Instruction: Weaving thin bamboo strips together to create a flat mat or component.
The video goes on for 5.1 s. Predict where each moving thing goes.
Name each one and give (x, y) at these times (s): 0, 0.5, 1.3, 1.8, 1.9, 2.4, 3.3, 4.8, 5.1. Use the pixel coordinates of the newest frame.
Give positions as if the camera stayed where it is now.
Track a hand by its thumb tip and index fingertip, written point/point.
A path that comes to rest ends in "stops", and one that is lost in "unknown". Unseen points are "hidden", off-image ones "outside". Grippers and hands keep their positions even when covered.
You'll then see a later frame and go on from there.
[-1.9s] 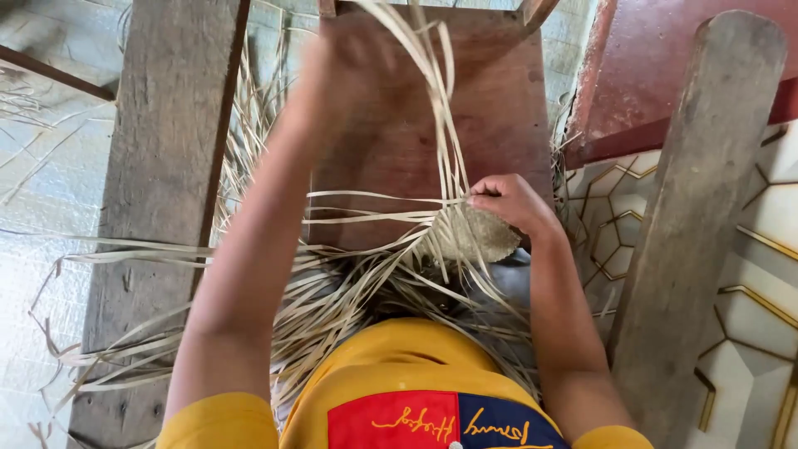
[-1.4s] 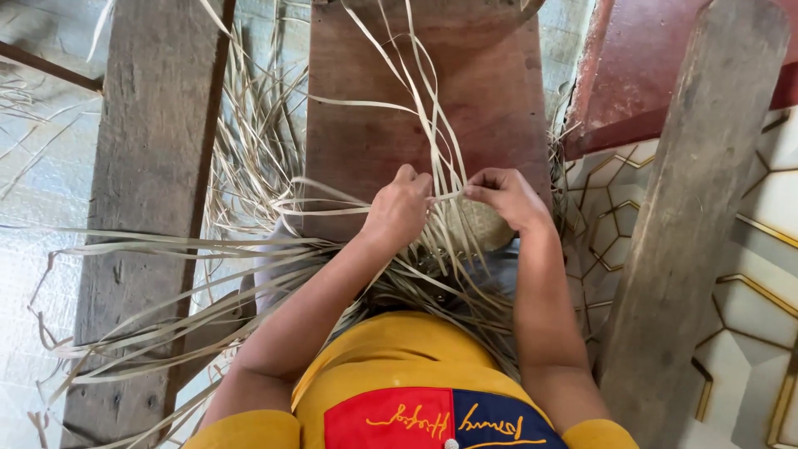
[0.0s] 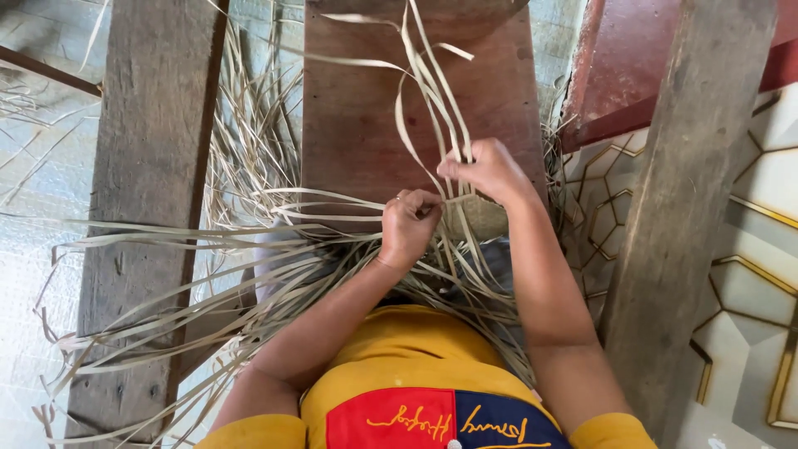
woven bamboo mat with loose strips: (471, 218) (456, 220) (463, 218) (458, 219) (458, 220) (459, 224) (455, 224) (460, 215) (453, 214)
right hand: (439, 179)/(450, 173) (427, 182)/(428, 185) (439, 178)/(441, 181) (441, 233)/(443, 232) (440, 233)/(440, 231) (454, 231)/(456, 240) (440, 191)/(456, 187) (439, 180)/(450, 180) (450, 219)/(462, 217)

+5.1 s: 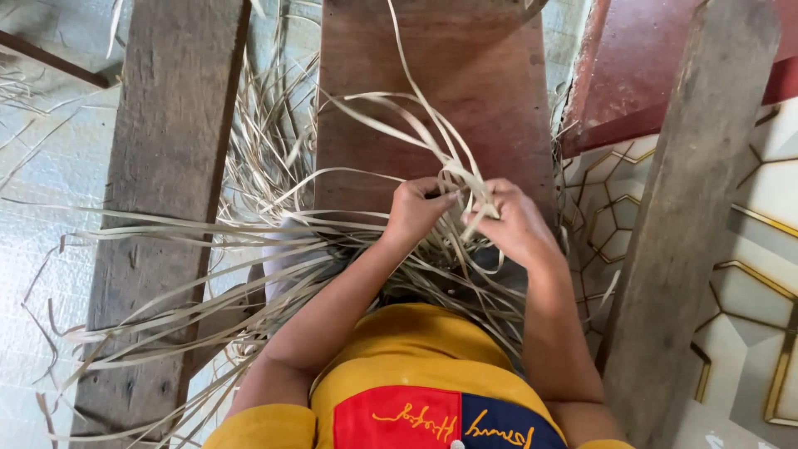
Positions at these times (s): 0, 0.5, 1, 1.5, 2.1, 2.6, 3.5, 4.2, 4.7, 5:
left hand: (456, 193)/(456, 187) (464, 201)/(462, 189) (457, 199)/(458, 194) (466, 205)/(456, 208) (460, 206)/(456, 206) (455, 203)/(451, 199) (449, 184)/(441, 187) outside (467, 182)/(464, 178) (467, 180)/(462, 175)
right hand: (465, 219)/(477, 218) (467, 218)/(485, 216) (460, 210)/(478, 212) (450, 210)/(468, 208) (455, 186)/(461, 177) (460, 212)/(461, 210) (457, 208)/(459, 205) (469, 237)/(474, 246) (468, 191)/(469, 188) (460, 196)/(460, 196)

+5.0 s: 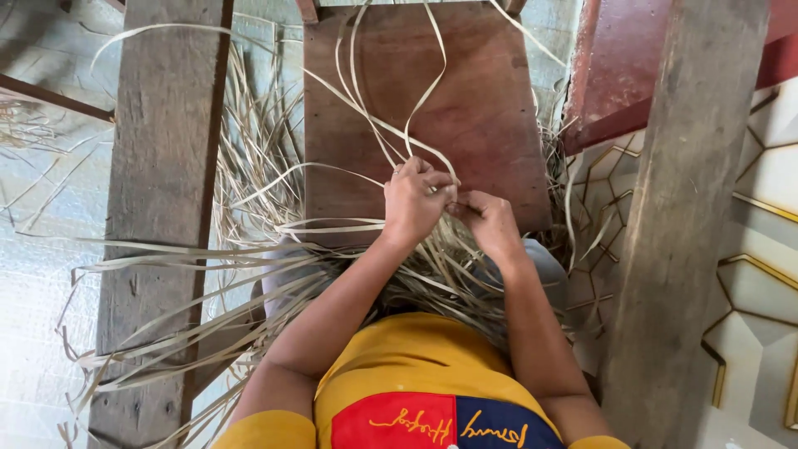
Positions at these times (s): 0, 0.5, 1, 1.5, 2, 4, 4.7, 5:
woven bamboo mat with loose strips: (454, 222) (450, 224) (455, 230) (458, 231) (463, 232) (462, 235) (440, 233) (446, 229)
left hand: (453, 189)/(448, 185) (441, 165)/(432, 153) (450, 198)/(443, 201) (452, 204)/(446, 201) (452, 217)/(446, 220) (292, 156)/(303, 147) (430, 207)/(407, 212) (434, 202)/(424, 208)
right hand: (447, 205)/(447, 205) (454, 201)/(457, 196) (462, 204)/(460, 195) (459, 213)/(458, 206) (468, 210)/(464, 208) (474, 212)/(474, 206) (441, 202)/(438, 200) (447, 204)/(444, 200)

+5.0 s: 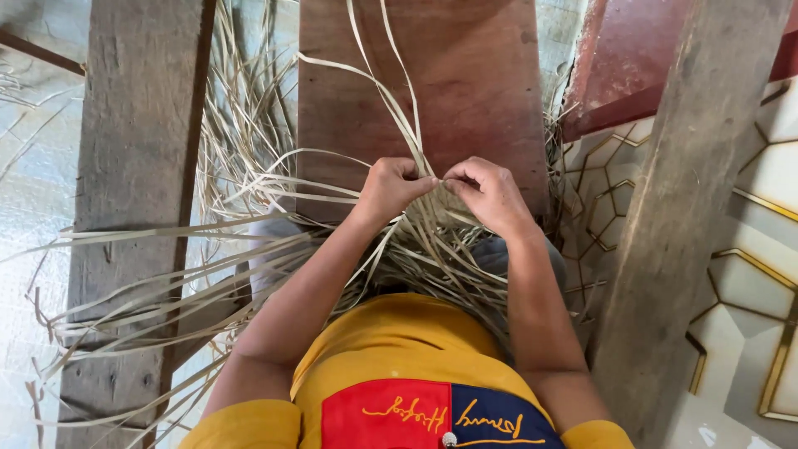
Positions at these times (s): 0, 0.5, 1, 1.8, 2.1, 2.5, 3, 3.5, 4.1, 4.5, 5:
woven bamboo mat with loose strips: (444, 210) (442, 213) (448, 215) (448, 212) (451, 210) (455, 212) (460, 214) (460, 213) (457, 214) (455, 220) (460, 222)
left hand: (433, 181)/(422, 187) (435, 194)/(418, 199) (448, 193)/(431, 204) (431, 98)/(422, 88) (420, 117)/(412, 133) (432, 192)/(431, 187) (431, 198)/(436, 190) (436, 196)/(440, 181) (438, 195)/(439, 184) (433, 196)/(441, 191) (441, 198)/(443, 190)
right hand: (448, 183)/(445, 180) (451, 195)/(452, 182) (449, 178)/(446, 188) (439, 183)/(442, 188) (443, 180)/(444, 183) (438, 187)/(446, 187) (445, 186)/(459, 191) (446, 188)/(457, 191) (440, 187)/(446, 183) (447, 226)/(454, 220) (460, 231)/(465, 224)

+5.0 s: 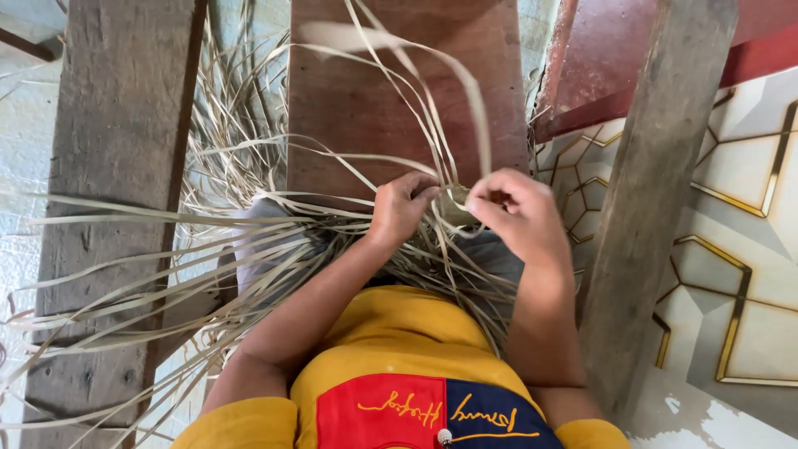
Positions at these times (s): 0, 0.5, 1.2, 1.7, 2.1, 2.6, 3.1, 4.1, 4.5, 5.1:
woven bamboo mat with loose strips: (456, 210) (453, 211) (446, 201) (450, 202) (444, 204) (451, 198) (450, 200) (445, 195) (446, 189) (462, 198)
left hand: (436, 187)/(437, 180) (437, 200)/(442, 194) (434, 185)/(433, 177) (431, 184)/(431, 179) (429, 181)/(429, 174) (434, 181)/(429, 178) (437, 173)/(432, 167) (424, 169)/(414, 162) (420, 161)/(413, 162) (352, 51)/(346, 62)
right hand: (461, 216)/(465, 210) (449, 194)/(453, 194) (442, 191)/(447, 187) (460, 201)/(467, 195) (437, 196)/(447, 196) (434, 170)/(442, 160) (435, 176)/(443, 169) (455, 168)/(460, 119) (445, 217)/(451, 204) (508, 200)/(501, 203)

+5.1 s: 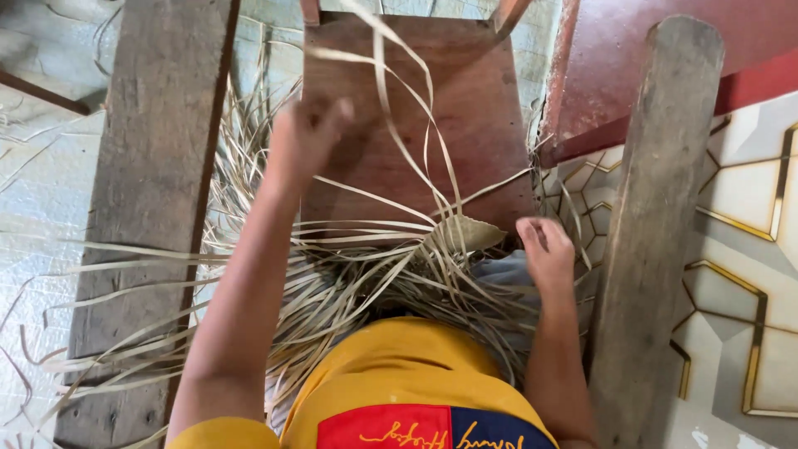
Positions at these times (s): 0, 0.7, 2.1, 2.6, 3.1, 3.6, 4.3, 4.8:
woven bamboo mat with loose strips: (464, 234) (450, 243) (436, 246) (434, 250) (436, 248) (440, 248) (438, 238) (441, 241)
left hand: (355, 108)/(351, 116) (449, 215)/(451, 205) (434, 224)/(430, 227) (421, 215)/(419, 218) (421, 214)/(422, 219) (428, 231)/(415, 231) (331, 178)/(328, 171) (423, 218)/(417, 209)
right hand: (511, 232)/(504, 234) (444, 223)/(445, 224) (436, 218)/(434, 216) (431, 229)/(430, 221) (434, 224)/(429, 222) (442, 219)/(436, 221) (446, 218)/(444, 212) (440, 215)/(439, 208)

